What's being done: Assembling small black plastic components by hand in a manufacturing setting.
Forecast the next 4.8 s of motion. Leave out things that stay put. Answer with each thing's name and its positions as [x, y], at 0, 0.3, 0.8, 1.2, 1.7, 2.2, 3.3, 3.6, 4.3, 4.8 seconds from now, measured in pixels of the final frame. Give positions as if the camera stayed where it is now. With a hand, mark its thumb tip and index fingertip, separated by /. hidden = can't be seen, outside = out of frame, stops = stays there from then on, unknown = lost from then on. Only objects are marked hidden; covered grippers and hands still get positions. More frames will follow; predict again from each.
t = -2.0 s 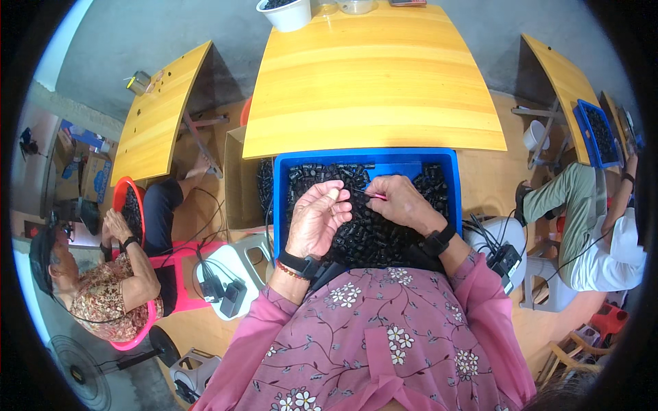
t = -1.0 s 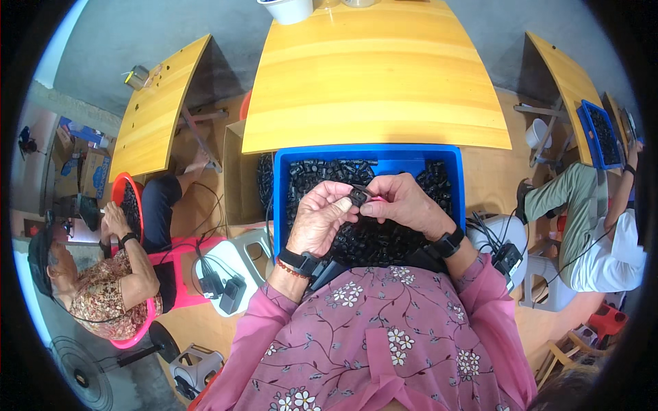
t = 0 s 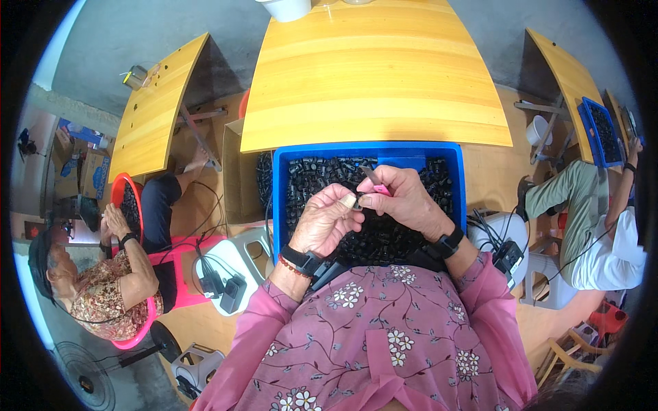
small knife with pink handle: [377, 184] [382, 178] [376, 178] [378, 178] [375, 185] [359, 185] [349, 194] [350, 191] [347, 193] [350, 185]
small black plastic component: [357, 202] [358, 194] [359, 195] [361, 194] [359, 191] [347, 187] [345, 186] stops
left hand: [349, 199]/[351, 195] [349, 196]/[352, 192] [348, 197]/[351, 193] [351, 196]/[358, 195] [349, 192]/[354, 192] [339, 190]/[349, 187] [336, 190]/[341, 187] [335, 189]/[339, 188] [335, 191]/[338, 189] [331, 188]/[338, 186]
right hand: [363, 198]/[363, 192] [364, 191]/[364, 186] [366, 189]/[366, 188] [366, 188]/[367, 190] [362, 194]/[362, 187] [366, 189]/[360, 182] [362, 197]/[355, 186] [361, 196]/[354, 185] [360, 198]/[354, 187] [361, 189]/[356, 179]

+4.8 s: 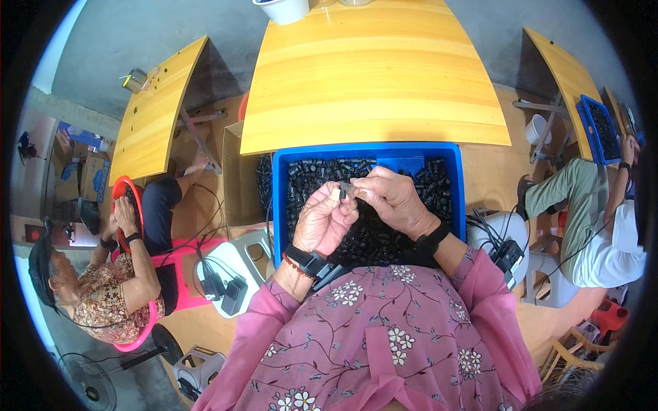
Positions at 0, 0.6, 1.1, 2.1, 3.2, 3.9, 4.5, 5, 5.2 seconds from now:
small knife with pink handle: [351, 188] [350, 187] [352, 187] [393, 172] [377, 185] [384, 171] [386, 179] [383, 181] [382, 183]
small black plastic component: [342, 192] [342, 191] [343, 191] [284, 171] hidden hidden hidden hidden hidden
left hand: [333, 191]/[339, 189] [334, 190]/[340, 189] [335, 190]/[343, 190] [275, 175]/[278, 174] [333, 180]/[341, 175] [352, 187]/[356, 185] [357, 190]/[356, 187] [350, 187]/[357, 188] [354, 190]/[360, 191]
right hand: [362, 192]/[357, 182] [363, 191]/[357, 181] [361, 194]/[356, 185] [387, 173]/[387, 168] [382, 191]/[383, 184] [371, 182]/[366, 174] [370, 188]/[368, 181] stops

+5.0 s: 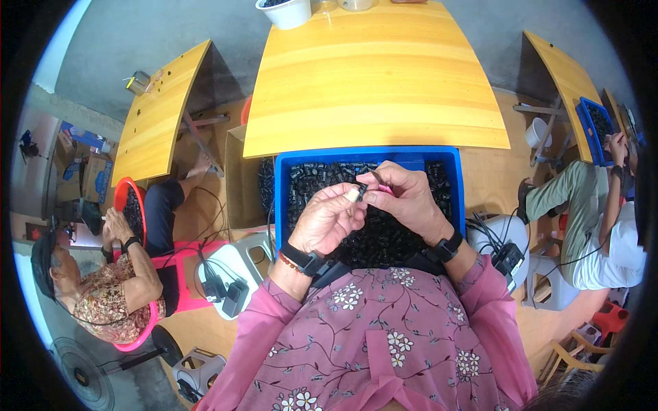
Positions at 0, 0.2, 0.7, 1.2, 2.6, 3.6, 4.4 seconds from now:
small knife with pink handle: [381, 184] [380, 186] [364, 183] [372, 189] [348, 198] [350, 190] [417, 165]
small black plastic component: [362, 191] [362, 198] [354, 192] [358, 200] [345, 190] [343, 193] [287, 172]
left hand: [349, 190]/[356, 191] [353, 193]/[359, 194] [345, 192]/[354, 191] [349, 197]/[355, 196] [339, 194]/[344, 191] [336, 192]/[346, 191] [279, 172]/[290, 166]
right hand: [368, 193]/[364, 183] [369, 194]/[366, 186] [366, 191]/[362, 182] [363, 195]/[364, 192] [360, 200]/[353, 190] [363, 193]/[357, 186] [423, 177]/[420, 169]

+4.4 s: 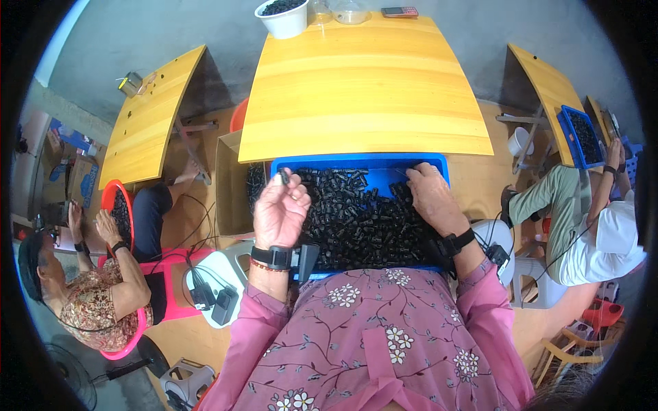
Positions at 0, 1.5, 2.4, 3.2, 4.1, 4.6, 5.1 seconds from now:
small knife with pink handle: [407, 173] [377, 189] [365, 199] stops
small black plastic component: [285, 178] [227, 190] hidden hidden hidden hidden hidden
left hand: [277, 177]/[287, 172] [221, 194]/[227, 190] [295, 185]/[309, 179] [313, 193]/[321, 197] [329, 199]/[337, 199] [333, 202]/[343, 205] [334, 201]/[345, 202]
right hand: [413, 184]/[409, 176] [385, 200]/[381, 192] [358, 205]/[361, 197] [350, 211]/[356, 202] [350, 209]/[355, 207] [349, 208]/[350, 204] [350, 214]/[352, 206]

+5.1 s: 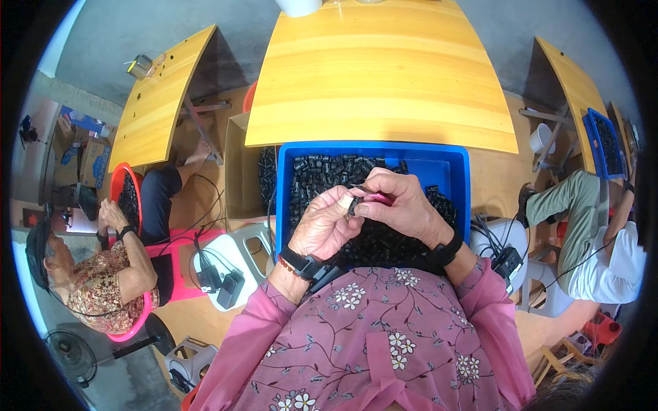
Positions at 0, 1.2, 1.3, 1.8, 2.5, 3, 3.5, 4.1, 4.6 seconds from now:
small knife with pink handle: [374, 195] [373, 184] [376, 194] [382, 182] [375, 190] [375, 190] [371, 190] [382, 172] [394, 174]
small black plastic component: [354, 206] [359, 202] [359, 197] [364, 194] [363, 200] [363, 202] [362, 202] [347, 192] [221, 168]
left hand: [344, 192]/[356, 193] [350, 198]/[360, 198] [349, 199]/[358, 198] [350, 200]/[352, 195] [358, 204]/[352, 195] [353, 203]/[353, 197] [352, 204]/[352, 198] [336, 198]/[341, 181] [216, 179]/[216, 172]
right hand: [361, 207]/[364, 199] [365, 197]/[363, 194] [365, 199]/[363, 195] [371, 193]/[367, 185] [367, 199]/[365, 189] [367, 200]/[364, 190] [368, 200]/[364, 191] [378, 185]/[374, 178] [388, 178]/[390, 170]

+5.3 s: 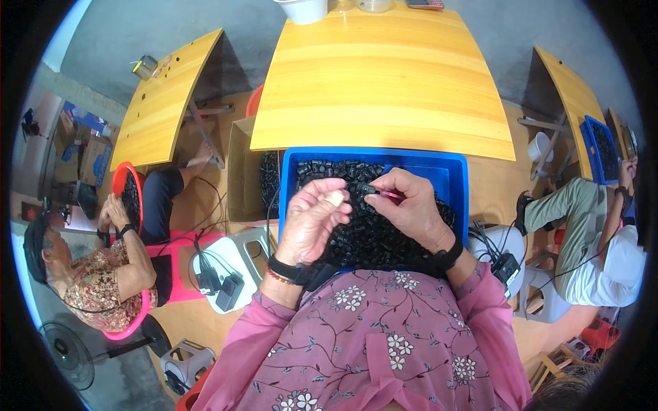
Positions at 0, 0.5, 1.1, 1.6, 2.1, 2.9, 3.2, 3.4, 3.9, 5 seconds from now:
small knife with pink handle: [386, 192] [385, 195] [380, 189] [379, 194] [389, 185] [381, 192] [380, 194] [383, 186] [355, 202] [353, 201]
small black plastic component: [368, 190] [356, 199] [363, 209] [360, 208] [362, 199] [361, 201] [363, 205] [363, 203] [352, 193] [350, 192]
left hand: [334, 193]/[340, 183] [344, 194]/[354, 192] [353, 202]/[362, 198] [350, 198]/[359, 198] [350, 197]/[354, 197] [351, 199]/[361, 198] [352, 201]/[361, 199] [352, 199]/[361, 199] [344, 202]/[349, 193] [342, 197]/[350, 193]
right hand: [371, 199]/[376, 191] [371, 204]/[371, 194] [369, 199]/[372, 194] [367, 203]/[366, 200] [373, 196]/[370, 189] [366, 202]/[364, 196] [368, 203]/[367, 195] [372, 195]/[367, 192] [367, 205]/[360, 192] [365, 206]/[356, 191]

